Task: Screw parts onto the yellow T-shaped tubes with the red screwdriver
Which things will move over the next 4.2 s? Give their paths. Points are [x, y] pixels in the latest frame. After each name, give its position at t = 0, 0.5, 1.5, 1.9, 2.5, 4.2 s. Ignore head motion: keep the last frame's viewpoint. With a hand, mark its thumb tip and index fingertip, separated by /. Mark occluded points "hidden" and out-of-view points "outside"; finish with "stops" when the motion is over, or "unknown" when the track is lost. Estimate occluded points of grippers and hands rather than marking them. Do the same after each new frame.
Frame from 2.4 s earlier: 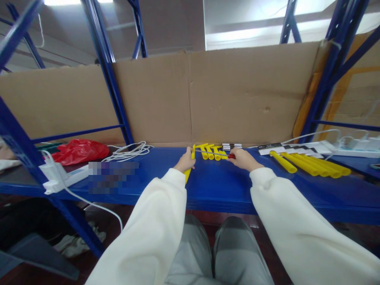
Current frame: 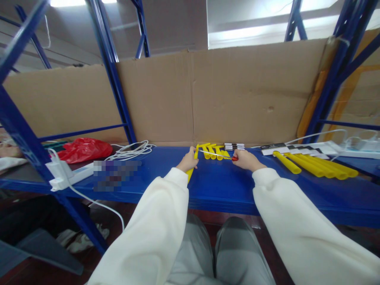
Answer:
yellow T-shaped tube: [192, 165] [193, 165] [199, 165] [202, 166] [200, 162] hidden
left hand: [197, 160]/[197, 152] [197, 160]/[197, 151] [207, 159]/[207, 149] [211, 162]/[215, 152] [207, 157]/[209, 148] unknown
right hand: [234, 160]/[233, 159] [234, 161]/[233, 161] [220, 161]/[218, 157] [218, 152]/[215, 153] [220, 152]/[218, 154] [243, 156]/[241, 155]

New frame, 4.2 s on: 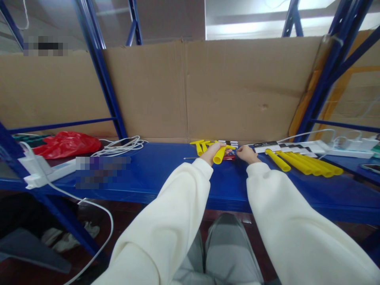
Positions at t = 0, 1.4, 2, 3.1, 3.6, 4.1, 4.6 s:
yellow T-shaped tube: hidden [204, 155] [204, 155] [205, 156] [204, 155] [206, 152] [210, 148]
flat yellow plastic plate: hidden hidden hidden [222, 153] [227, 138] [224, 152] [225, 152]
right hand: [237, 153]/[234, 153] [240, 152]/[243, 152] [225, 146]/[221, 139] [222, 153]/[212, 147] [224, 143]/[223, 141] [222, 144]/[223, 143] [217, 140]/[218, 137]

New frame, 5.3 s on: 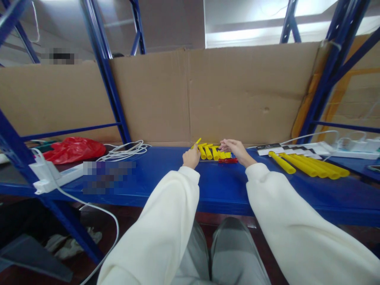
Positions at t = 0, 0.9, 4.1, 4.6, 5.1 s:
yellow T-shaped tube: [282, 162] [280, 160] [197, 150] [197, 156] [196, 158]
black and white card sleeve: [269, 150] [266, 150] [218, 143] [232, 137] [224, 142]
left hand: [198, 151]/[195, 144] [207, 159]/[211, 155] [200, 144]/[194, 144] [197, 149]/[193, 146] [197, 147]/[198, 145]
right hand: [220, 138]/[219, 143] [268, 156]/[270, 150] [224, 136]/[228, 142] [242, 134]/[243, 131] [237, 139]/[238, 127]

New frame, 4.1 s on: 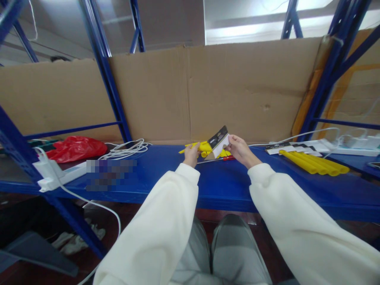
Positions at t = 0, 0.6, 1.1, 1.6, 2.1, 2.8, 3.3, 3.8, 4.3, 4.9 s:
red-handled screwdriver: [222, 159] [222, 159] [222, 159] [223, 159] [225, 159] [234, 149] [233, 149] [234, 150] [234, 149] [233, 152]
yellow T-shaped tube: [197, 148] [198, 155] [198, 156] [196, 157] [196, 157] [196, 158] [196, 158] [196, 158] [197, 159] [196, 162]
black and white card sleeve: [218, 141] [232, 135] [225, 140] stops
left hand: [200, 142]/[195, 142] [198, 147]/[194, 145] [197, 145]/[199, 143] [200, 145]/[202, 143] [199, 145]/[201, 144] [203, 146]/[203, 146] [202, 146]/[203, 146] [201, 147]/[203, 147] [203, 149]/[204, 149] [202, 151]/[203, 151]
right hand: [224, 134]/[228, 140] [242, 132]/[244, 129] [237, 137]/[239, 125] [227, 156]/[223, 152] [232, 160]/[231, 159] [241, 152]/[239, 151] [241, 152]/[240, 151] [241, 152]/[240, 151] [241, 152]/[239, 152] [239, 155]/[238, 156]

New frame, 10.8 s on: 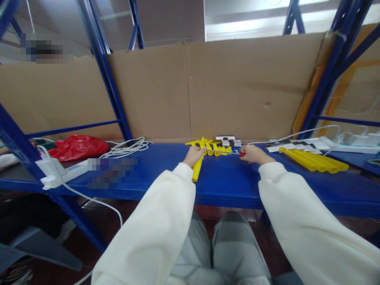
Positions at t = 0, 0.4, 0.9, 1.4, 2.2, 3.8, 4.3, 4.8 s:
yellow T-shaped tube: [198, 162] [198, 162] [198, 163] [198, 162] [204, 165] [213, 161] [230, 157] [201, 154]
left hand: [206, 148]/[205, 154] [206, 148]/[205, 154] [206, 148]/[205, 155] [205, 147]/[206, 153] [216, 149]/[213, 158] [222, 145]/[223, 150] [229, 143]/[234, 147] [203, 139]/[201, 131]
right hand: [242, 157]/[241, 158] [242, 158]/[240, 157] [242, 158]/[240, 156] [244, 157]/[241, 156] [218, 151]/[217, 152] [239, 154]/[240, 156] [244, 151]/[241, 151] [234, 156]/[235, 156]

